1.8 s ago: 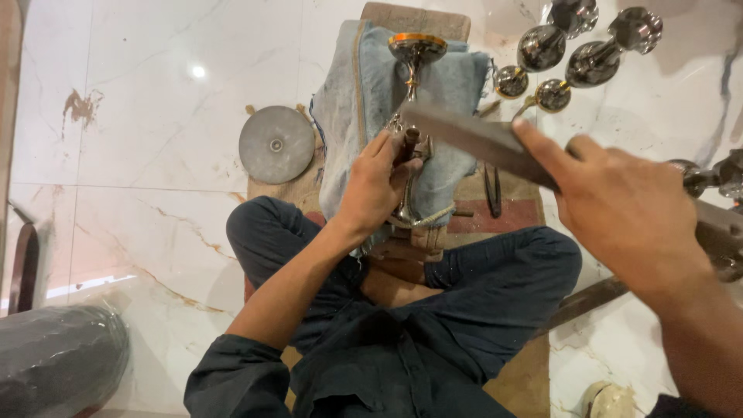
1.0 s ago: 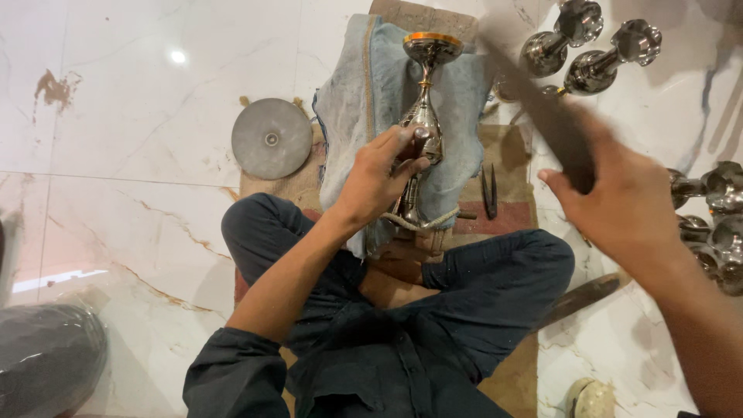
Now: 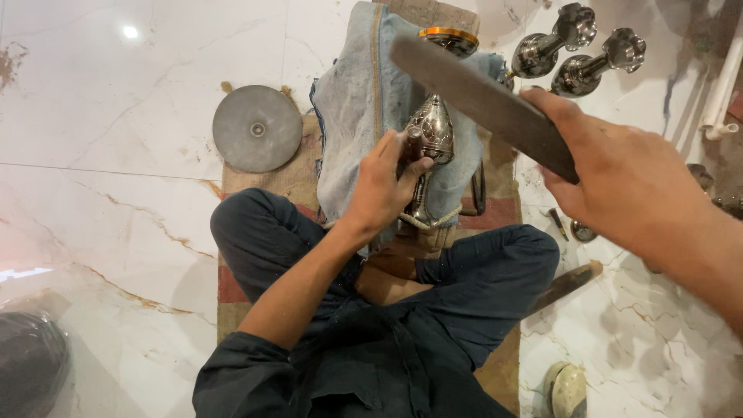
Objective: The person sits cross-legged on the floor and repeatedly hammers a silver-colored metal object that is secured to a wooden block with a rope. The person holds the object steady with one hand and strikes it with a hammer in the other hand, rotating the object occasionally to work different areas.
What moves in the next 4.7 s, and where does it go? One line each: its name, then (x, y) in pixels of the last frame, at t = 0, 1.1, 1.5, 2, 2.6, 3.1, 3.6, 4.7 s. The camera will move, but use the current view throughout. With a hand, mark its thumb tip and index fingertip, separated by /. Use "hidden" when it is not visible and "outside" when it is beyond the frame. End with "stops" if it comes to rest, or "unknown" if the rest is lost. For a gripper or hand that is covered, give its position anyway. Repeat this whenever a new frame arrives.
long flat dark striking bat: (505, 118) (519, 119) (506, 113) (565, 20) (474, 71) (461, 76) (533, 141) (465, 172)
small metal chisel: (411, 143) (414, 136) (406, 132) (411, 133) (397, 129) (393, 135) (379, 234) (388, 209)
engraved silver vase with gold-rimmed base: (432, 128) (447, 136) (447, 134) (446, 125) (444, 127) (442, 130) (434, 130) (421, 119)
left hand: (430, 163)/(418, 143) (433, 153)/(426, 129) (428, 151)/(420, 130) (435, 147)/(435, 107) (426, 141)/(421, 123) (422, 144)/(415, 131) (380, 225)/(396, 240) (405, 183)/(421, 204)
right hand: (573, 171)/(534, 104) (586, 143)/(537, 71) (584, 146)/(527, 78) (564, 112)/(587, 5) (562, 112)/(517, 58) (546, 111)/(502, 73) (506, 203)/(538, 170) (434, 208)/(446, 178)

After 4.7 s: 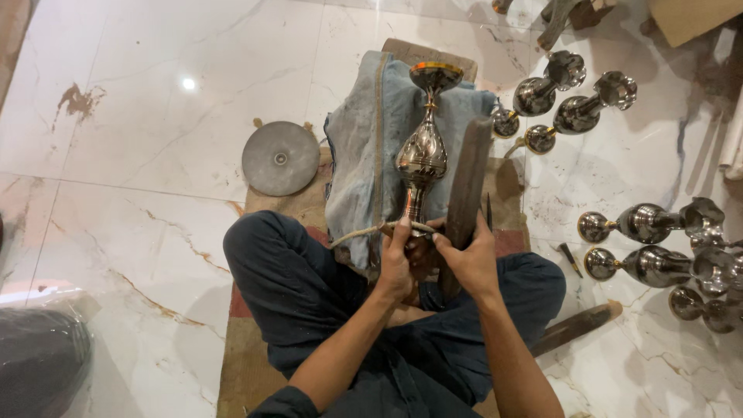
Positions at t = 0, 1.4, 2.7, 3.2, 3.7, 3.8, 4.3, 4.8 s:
long flat dark striking bat: (463, 203) (537, 182) (504, 185) (520, 185) (532, 173) (523, 187) (517, 172) (532, 135)
small metal chisel: (389, 232) (444, 172) (436, 166) (442, 171) (428, 167) (430, 170) (426, 171) (403, 160)
left hand: (405, 209)/(420, 230) (431, 194)/(447, 159) (432, 187)/(440, 157) (436, 195)/(446, 162) (434, 191)/(436, 157) (436, 192)/(437, 160) (436, 195)/(438, 162) (425, 177)/(412, 149)
right hand: (434, 235)/(446, 208) (523, 219)/(560, 172) (520, 233)/(514, 172) (533, 209)/(556, 156) (558, 227)/(545, 165) (546, 230)/(540, 167) (547, 199)/(549, 131) (553, 197)/(545, 118)

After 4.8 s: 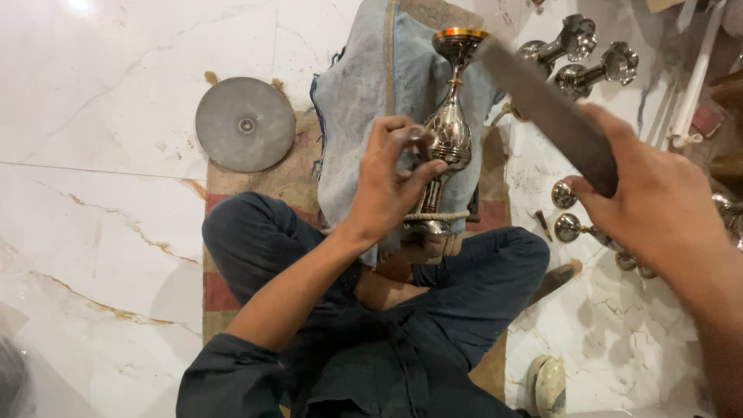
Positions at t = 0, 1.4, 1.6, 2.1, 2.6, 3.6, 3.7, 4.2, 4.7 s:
long flat dark striking bat: (560, 122) (533, 137) (535, 148) (542, 133) (529, 122) (484, 106) (504, 105) (487, 201) (598, 222)
small metal chisel: (416, 144) (424, 142) (436, 142) (432, 138) (427, 141) (377, 147) (344, 169) (391, 220) (382, 229)
engraved silver vase with gold-rimmed base: (446, 134) (445, 134) (449, 134) (449, 135) (450, 138) (445, 142) (445, 142) (439, 136) (430, 134)
left hand: (441, 164)/(427, 132) (444, 162)/(430, 128) (447, 165)/(442, 121) (448, 162)/(438, 124) (445, 162)/(434, 128) (405, 144)/(395, 129) (369, 168)/(363, 150) (417, 200)/(415, 234) (397, 231)/(389, 217)
right hand: (573, 188)/(579, 105) (577, 187)/(565, 111) (582, 197)/(562, 127) (589, 178)/(568, 102) (613, 170)/(565, 104) (557, 137)/(506, 69) (562, 153)/(530, 84) (447, 231)/(464, 206) (507, 223)/(520, 212)

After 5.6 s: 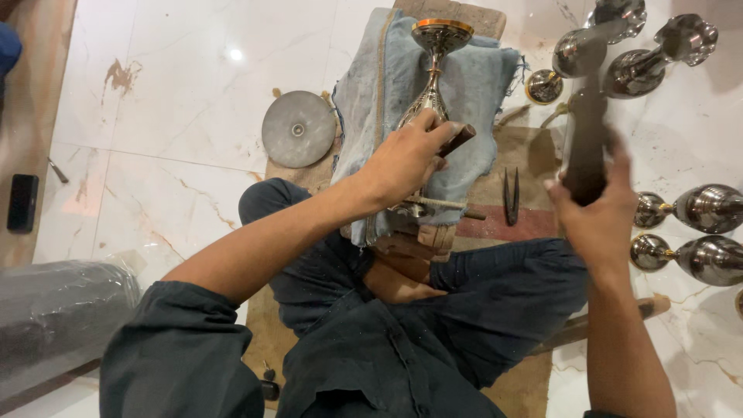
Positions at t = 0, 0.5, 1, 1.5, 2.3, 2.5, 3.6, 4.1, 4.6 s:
long flat dark striking bat: (586, 134) (594, 124) (542, 152) (553, 154) (579, 141) (601, 143) (573, 138) (540, 113) (521, 116)
small metal chisel: (456, 140) (453, 141) (449, 142) (460, 146) (451, 145) (444, 148) (440, 134) (428, 130) (417, 131)
engraved silver vase with gold-rimmed base: (426, 116) (427, 115) (431, 114) (437, 117) (441, 117) (438, 116) (432, 117) stops
left hand: (442, 165)/(460, 129) (442, 165)/(457, 127) (441, 163)/(455, 126) (449, 170)/(467, 131) (449, 171)/(460, 135) (447, 174)/(461, 140) (450, 155)/(443, 114) (442, 152)/(433, 117) (438, 149)/(428, 112)
right hand: (550, 184)/(599, 135) (547, 189)/(576, 130) (566, 192)/(564, 130) (571, 180)/(602, 124) (602, 185)/(620, 110) (614, 168)/(669, 104) (636, 204)/(605, 125) (578, 153)/(596, 68) (587, 187)/(560, 106)

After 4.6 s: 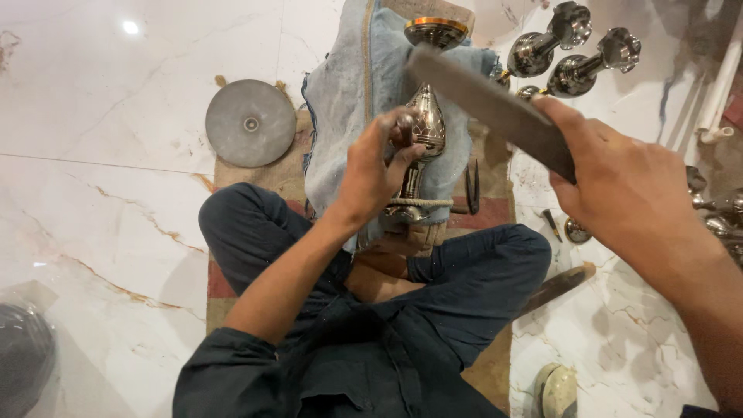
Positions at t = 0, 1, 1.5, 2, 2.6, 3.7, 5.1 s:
long flat dark striking bat: (505, 118) (472, 61) (507, 77) (466, 75) (517, 134) (522, 186) (505, 164)
small metal chisel: (402, 130) (401, 134) (409, 129) (400, 127) (358, 214) (433, 141) (439, 138)
left hand: (422, 149)/(413, 111) (424, 153)/(411, 130) (428, 149)/(417, 106) (424, 146)/(418, 125) (374, 215)/(384, 218) (433, 160)/(444, 124) (429, 163)/(445, 125)
right hand: (564, 184)/(543, 111) (543, 121)/(501, 56) (568, 123)/(556, 53) (531, 103)/(505, 43) (545, 180)/(551, 122) (477, 221)/(518, 192) (522, 196)/(535, 136)

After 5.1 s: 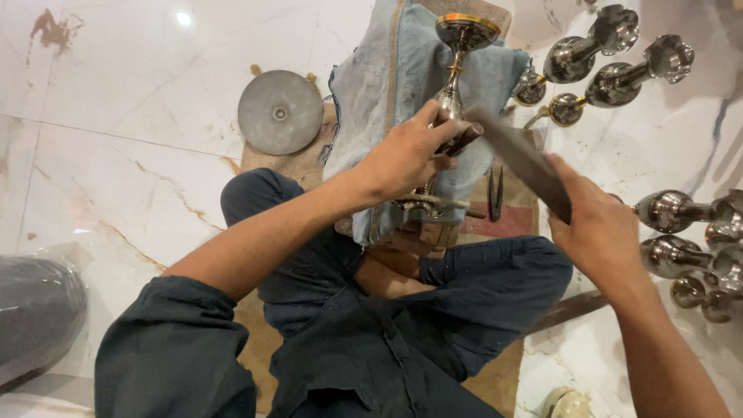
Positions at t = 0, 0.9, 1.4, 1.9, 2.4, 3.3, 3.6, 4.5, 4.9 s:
long flat dark striking bat: (532, 172) (598, 161) (593, 128) (556, 119) (572, 97) (542, 117) (539, 107) (578, 183) (588, 290)
small metal chisel: (463, 139) (456, 141) (456, 135) (449, 130) (437, 135) (445, 131) (428, 126) (394, 212) (417, 222)
engraved silver vase with gold-rimmed base: (445, 111) (450, 118) (446, 114) (448, 117) (448, 123) (450, 125) (450, 124) (446, 127) (444, 127)
left hand: (451, 164)/(470, 126) (460, 168)/(465, 127) (462, 158)/(463, 117) (456, 154)/(453, 118) (451, 158)/(441, 130) (457, 156)/(451, 113) (448, 148)/(436, 126) (411, 197)/(419, 221) (444, 208)/(441, 222)
right hand: (546, 207)/(566, 145) (603, 209)/(601, 123) (605, 194)/(631, 117) (593, 184)/(599, 93) (603, 183)/(576, 98) (589, 159)/(587, 65) (603, 147)/(552, 73) (514, 216)/(553, 194) (529, 266)/(560, 260)

